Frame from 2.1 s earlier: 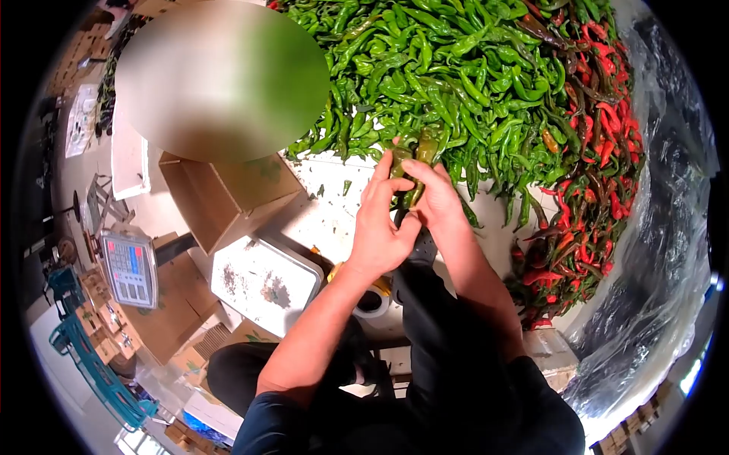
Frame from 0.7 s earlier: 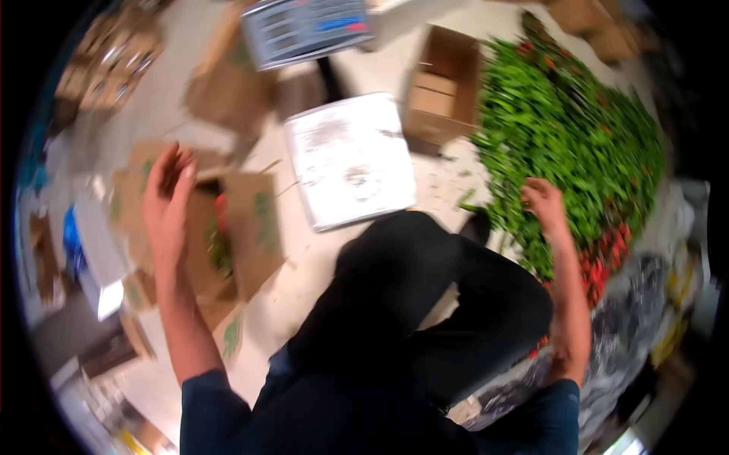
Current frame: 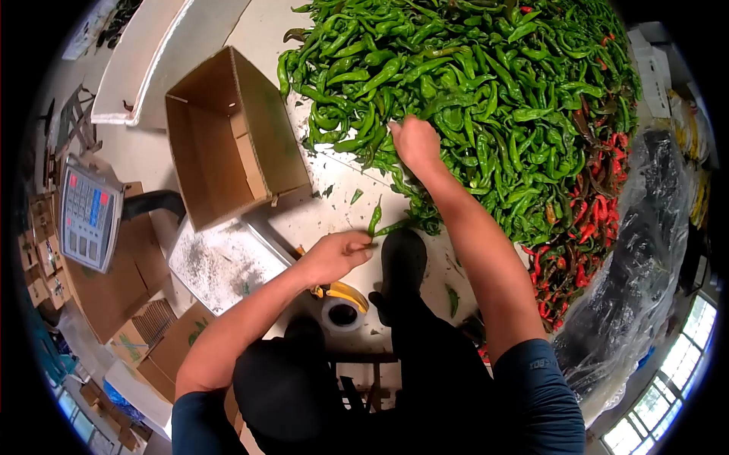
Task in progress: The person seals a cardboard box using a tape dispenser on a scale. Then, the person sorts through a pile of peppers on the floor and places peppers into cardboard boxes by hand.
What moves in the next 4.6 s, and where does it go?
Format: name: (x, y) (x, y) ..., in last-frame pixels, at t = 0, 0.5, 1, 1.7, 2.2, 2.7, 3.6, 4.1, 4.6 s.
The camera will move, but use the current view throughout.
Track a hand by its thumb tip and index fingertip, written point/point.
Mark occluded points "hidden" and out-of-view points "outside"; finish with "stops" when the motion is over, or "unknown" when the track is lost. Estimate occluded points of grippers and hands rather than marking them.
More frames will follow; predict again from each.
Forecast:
left hand: (370, 256)/(368, 243) (350, 223)/(350, 220) (343, 257)/(353, 253) (324, 263)/(329, 261) (330, 283)/(332, 284) (301, 271)/(308, 270) (330, 265)/(330, 263) (339, 259)/(340, 255) (382, 183)/(383, 175)
right hand: (391, 125)/(406, 131) (405, 125)/(413, 132) (352, 129)/(351, 130) (360, 126)/(359, 130) (314, 164)/(309, 146) (323, 181)/(323, 179) (396, 204)/(395, 199) (408, 208)/(409, 206) (416, 187)/(411, 183)

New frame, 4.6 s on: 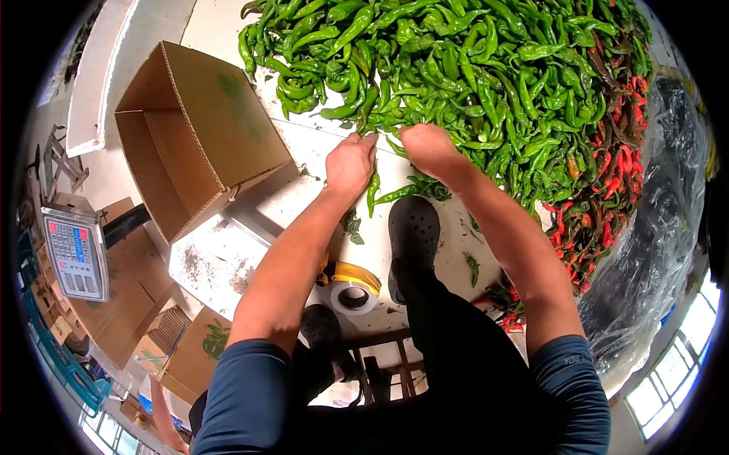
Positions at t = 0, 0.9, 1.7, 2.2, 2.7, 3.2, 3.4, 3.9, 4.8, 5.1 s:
slender green pepper: (372, 190) (372, 190) (372, 190) (372, 190) (375, 193) (371, 181) (422, 156) hidden hidden hidden
handful of plump green peppers: hidden hidden hidden hidden hidden hidden hidden hidden (344, 126) (347, 145)
left hand: (374, 148)/(375, 138) (383, 140)/(380, 128) (380, 141)/(378, 142) (314, 224)/(318, 221) (342, 158)/(348, 136) (353, 201)/(353, 191) (356, 157)/(348, 142) (377, 116)/(359, 123) (354, 151)/(352, 136) (363, 163)/(359, 133)
right hand: (415, 148)/(409, 143) (434, 151)/(434, 152) (374, 238)/(376, 237) (375, 236)/(378, 233) (384, 201)/(381, 190) (393, 191)/(390, 178) (433, 170)/(437, 159) (451, 165)/(449, 160) (356, 69)/(366, 58) (405, 120)/(402, 112)

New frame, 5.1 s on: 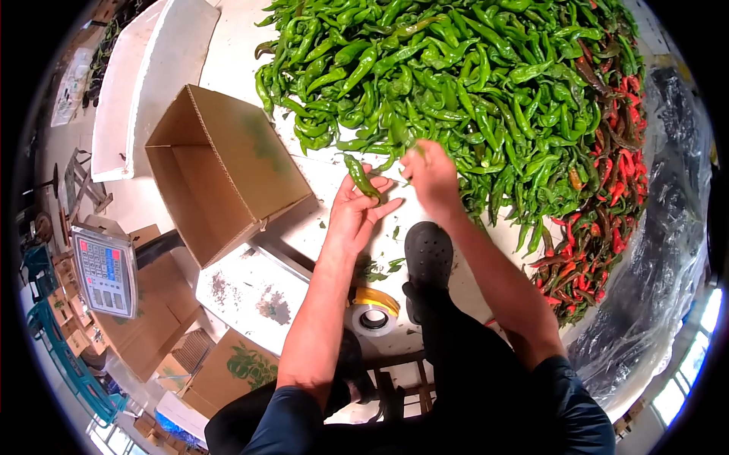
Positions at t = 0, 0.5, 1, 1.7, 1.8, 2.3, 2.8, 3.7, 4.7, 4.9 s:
handful of plump green peppers: (361, 179) (341, 178) (277, 201) (251, 270) (209, 329) hidden hidden outside outside outside
left hand: (376, 195)/(371, 168) (368, 189)/(361, 178) (301, 236)/(299, 171) (240, 280)/(263, 227) (220, 353)/(227, 285) unknown
right hand: (411, 153)/(409, 146) (390, 139)/(393, 134) (378, 103)/(386, 110) (457, 152)/(460, 147) (438, 245)/(426, 201) unknown

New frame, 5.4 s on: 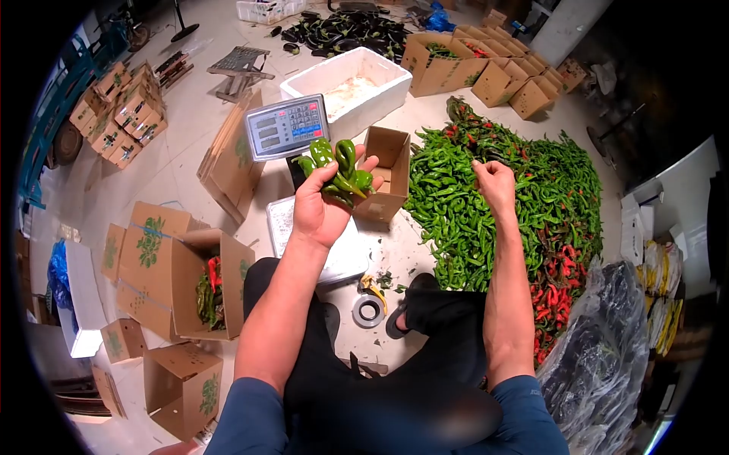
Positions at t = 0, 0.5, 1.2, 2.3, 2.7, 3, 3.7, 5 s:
handful of plump green peppers: (336, 171) (337, 166) (332, 166) (281, 175) (156, 227) (161, 255) hidden hidden
left hand: (332, 164)/(347, 145) (341, 167)/(343, 137) (304, 152)/(332, 130) (282, 173)/(287, 154) (171, 239)/(157, 216) (173, 266)/(152, 248) (190, 286)/(186, 280) (298, 317)/(297, 323)
right hand: (474, 162)/(478, 176) (465, 152)/(461, 160) (371, 188)/(373, 164) (368, 196)/(373, 180) (367, 218)/(370, 205) (371, 226)/(373, 213) (393, 210)/(388, 199) (449, 263)/(451, 260)

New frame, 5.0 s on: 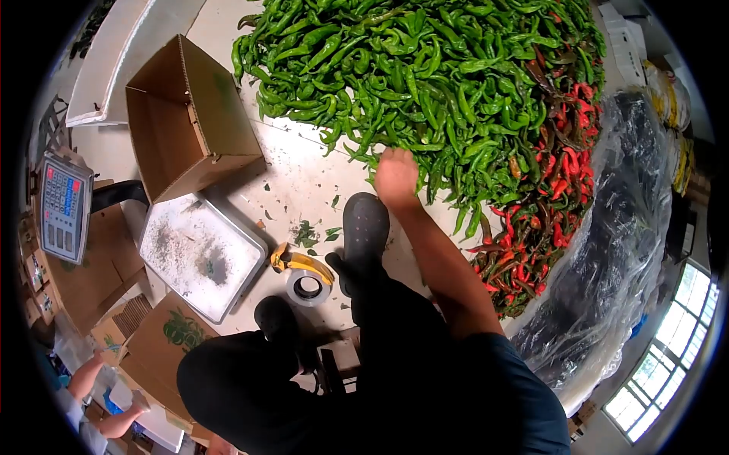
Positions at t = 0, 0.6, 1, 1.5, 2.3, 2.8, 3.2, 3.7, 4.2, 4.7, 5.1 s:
bunch of long green peppers: hidden (440, 103) (430, 117) (443, 171) (446, 99) (418, 120) (395, 110) (352, 150) (329, 204) (321, 196) (326, 195)
left hand: (233, 372)/(240, 370) (222, 345)/(227, 344) (244, 266)/(249, 262) (380, 158)/(379, 148) (346, 138)/(357, 137) (329, 121)/(340, 115) (373, 107)/(371, 101) (339, 111)/(356, 110) (327, 183)/(338, 177) (313, 177)/(329, 165) (317, 172)/(330, 168)
right hand: (385, 166)/(387, 159) (420, 133)/(431, 127) (424, 153)/(437, 141) (443, 183)/(436, 163) (448, 123)/(454, 111) (417, 135)/(413, 125) (396, 122)/(394, 117) (344, 127)/(362, 125) (342, 150)/(355, 155) (388, 194)/(391, 185) (432, 119)/(432, 125)

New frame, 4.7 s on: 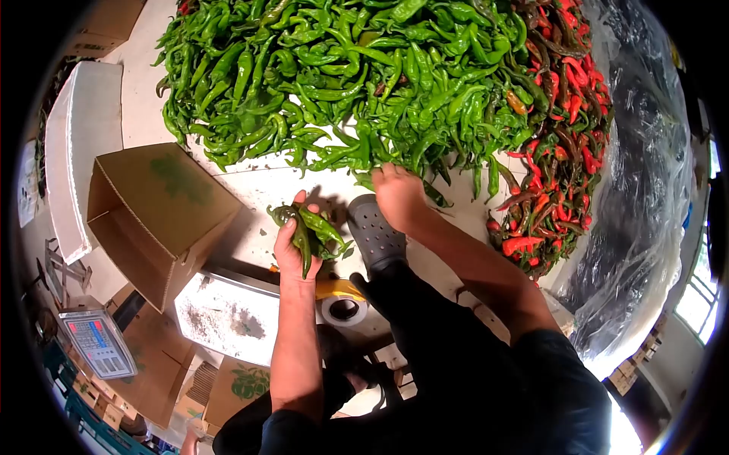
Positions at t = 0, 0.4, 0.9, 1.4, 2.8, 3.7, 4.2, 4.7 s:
bunch of long green peppers: (308, 231) (313, 226) (315, 235) (309, 229) (298, 204) (293, 226) (288, 227) (315, 248)
reddish-brown peppers: hidden hidden (385, 101) (387, 86) (353, 48) (346, 67) (404, 80) (367, 160)
left hand: (289, 218)/(303, 193) (292, 209)/(305, 195) (294, 215)/(307, 201) (289, 211)/(301, 197) (271, 189)/(299, 159) (269, 210)/(289, 189) (270, 214)/(289, 187) (294, 236)/(311, 195)
right hand: (382, 190)/(382, 180) (393, 89)/(397, 94) (402, 61)/(399, 75) (372, 87)/(378, 53) (342, 66)/(354, 57) (321, 61)/(331, 59) (386, 75)/(396, 71) (301, 223)/(313, 189)

